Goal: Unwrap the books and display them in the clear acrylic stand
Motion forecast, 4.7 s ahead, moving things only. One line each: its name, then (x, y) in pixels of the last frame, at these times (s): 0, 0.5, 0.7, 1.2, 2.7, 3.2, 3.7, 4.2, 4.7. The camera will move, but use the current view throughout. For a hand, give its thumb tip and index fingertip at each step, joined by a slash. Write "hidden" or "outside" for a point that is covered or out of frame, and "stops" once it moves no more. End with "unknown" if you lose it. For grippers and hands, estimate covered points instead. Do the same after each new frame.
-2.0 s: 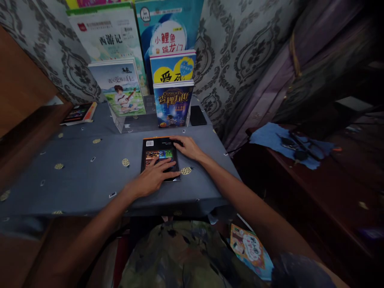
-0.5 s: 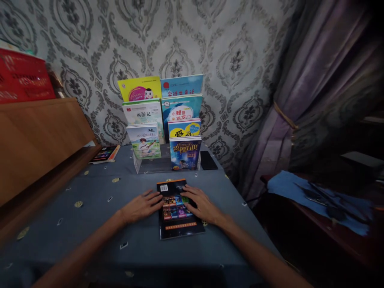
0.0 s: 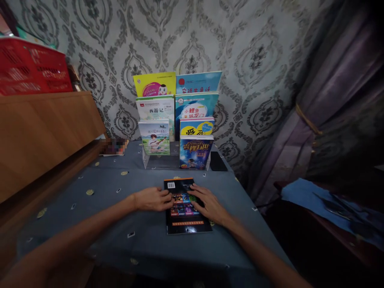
black animal book with orange title band (动物王国): (185, 205) (186, 199) (182, 189) (173, 168) (158, 164) (155, 150) (155, 142) (154, 150) (156, 151)
left hand: (165, 202)/(173, 204) (166, 191)/(174, 188) (163, 185)/(169, 180) (158, 168)/(162, 163) unknown
right hand: (192, 201)/(186, 192) (193, 195)/(187, 191) (199, 188)/(190, 185) (186, 174)/(183, 166) (173, 167)/(171, 163) (169, 154)/(167, 150) (169, 147)/(167, 143) (168, 153)/(166, 150) (170, 152)/(170, 148)

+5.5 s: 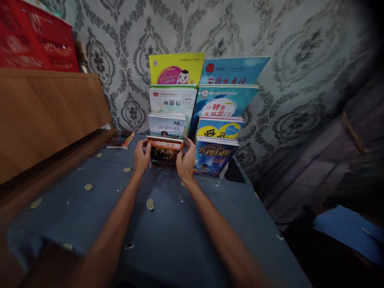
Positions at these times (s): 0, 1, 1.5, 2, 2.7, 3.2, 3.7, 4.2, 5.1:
black landmarks book with red title band (名胜典故): (117, 140) (117, 140) (117, 140) (117, 140) (119, 142) (119, 142) (117, 150) (118, 163) (130, 185)
left hand: (149, 143)/(150, 142) (134, 146)/(140, 149) (133, 156)/(136, 156) (123, 152)/(124, 151) (128, 151)/(126, 151) (122, 151)/(124, 146) (119, 156)/(122, 153) (124, 165)/(125, 164) (130, 173)/(126, 168)
right hand: (181, 152)/(187, 138) (162, 156)/(156, 149) (144, 185)/(142, 182) (143, 186)/(141, 186) (144, 187)/(141, 186) (144, 186)/(142, 185) (144, 186)/(142, 186) (143, 186)/(141, 186) (198, 197)/(190, 192)

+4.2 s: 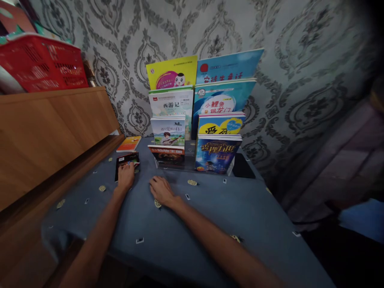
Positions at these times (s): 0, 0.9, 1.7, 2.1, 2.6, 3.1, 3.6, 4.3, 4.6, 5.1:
black landmarks book with red title band (名胜典故): (127, 166) (139, 186) (199, 202) (208, 201) (207, 203) (203, 203) (204, 204) (201, 215) (205, 223) (203, 215)
left hand: (133, 167)/(133, 167) (138, 174)/(135, 170) (178, 193)/(177, 189) (191, 192)/(194, 185) (190, 191)/(192, 185) (181, 186)/(185, 182) (180, 185)/(184, 181) (180, 184)/(181, 180) (185, 185)/(185, 181) (203, 174)/(197, 176)
right hand: (151, 186)/(149, 186) (205, 195)/(197, 190) (208, 191)/(200, 188) (198, 199)/(193, 190) (211, 188)/(209, 184) (213, 189)/(211, 189) (214, 189)/(212, 188) (215, 188)/(214, 191) (209, 194)/(208, 196) (215, 191)/(215, 196)

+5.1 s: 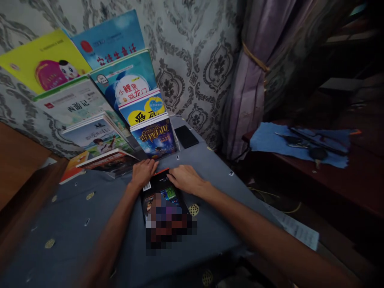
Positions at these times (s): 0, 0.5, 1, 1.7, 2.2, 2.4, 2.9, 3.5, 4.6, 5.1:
black landmarks book with red title band (名胜典故): (163, 205) (162, 208) (163, 202) (163, 205) (162, 206) (158, 206) (150, 204) (151, 206) (159, 214) (160, 217)
left hand: (156, 163)/(153, 168) (151, 181)/(154, 179) (151, 181)/(154, 179) (185, 227)/(187, 210) (185, 238)/(191, 224) (169, 246)/(180, 235) (157, 218)/(160, 214) (153, 210)/(149, 196) (135, 219)/(144, 206) (149, 208)/(152, 195)
right hand: (168, 175)/(172, 178) (160, 185)/(151, 180) (170, 174)/(162, 173) (170, 174)/(163, 172) (167, 177)/(164, 174) (171, 171)/(172, 171) (160, 181)/(161, 183) (157, 188)/(152, 179) (161, 176)/(156, 173) (160, 182)/(153, 179)

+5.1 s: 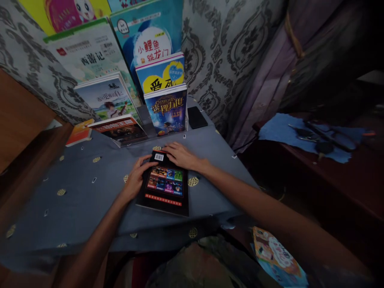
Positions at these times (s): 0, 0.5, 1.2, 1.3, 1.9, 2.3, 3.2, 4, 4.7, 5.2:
black landmarks book with red title band (名胜典故): (166, 181) (161, 187) (167, 161) (171, 164) (175, 167) stops
left hand: (154, 174)/(158, 164) (152, 173)/(158, 166) (159, 172)/(157, 164) (157, 170)/(155, 166) (158, 158)/(159, 152) (157, 158)/(159, 151) (179, 165)/(184, 157) (189, 183)/(195, 177) (155, 154)/(154, 148) (156, 154)/(153, 149)
right hand: (166, 154)/(160, 152) (163, 154)/(158, 155) (173, 138)/(170, 136) (173, 141)/(171, 137) (180, 144)/(178, 133) (165, 157)/(154, 150) (184, 145)/(175, 140) (181, 147)/(174, 142) (177, 152)/(172, 146) (175, 150)/(171, 144)

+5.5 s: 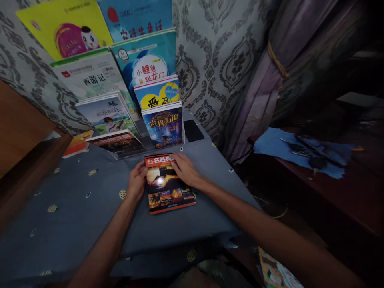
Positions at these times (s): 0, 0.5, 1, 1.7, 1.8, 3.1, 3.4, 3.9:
black landmarks book with red title band (名胜典故): (169, 182) (169, 182) (169, 182) (169, 182) (169, 182) (148, 187) stops
left hand: (150, 167)/(147, 160) (153, 171)/(155, 163) (152, 171)/(154, 163) (153, 171)/(155, 164) (152, 171)/(155, 163) (173, 178)/(167, 174) (172, 177)/(167, 177) (171, 175)/(167, 178)
right hand: (172, 162)/(168, 157) (160, 175)/(152, 170) (175, 161)/(168, 158) (176, 163)/(168, 159) (176, 163)/(169, 159) (182, 159)/(175, 155) (181, 156)/(174, 151) (182, 157)/(176, 152)

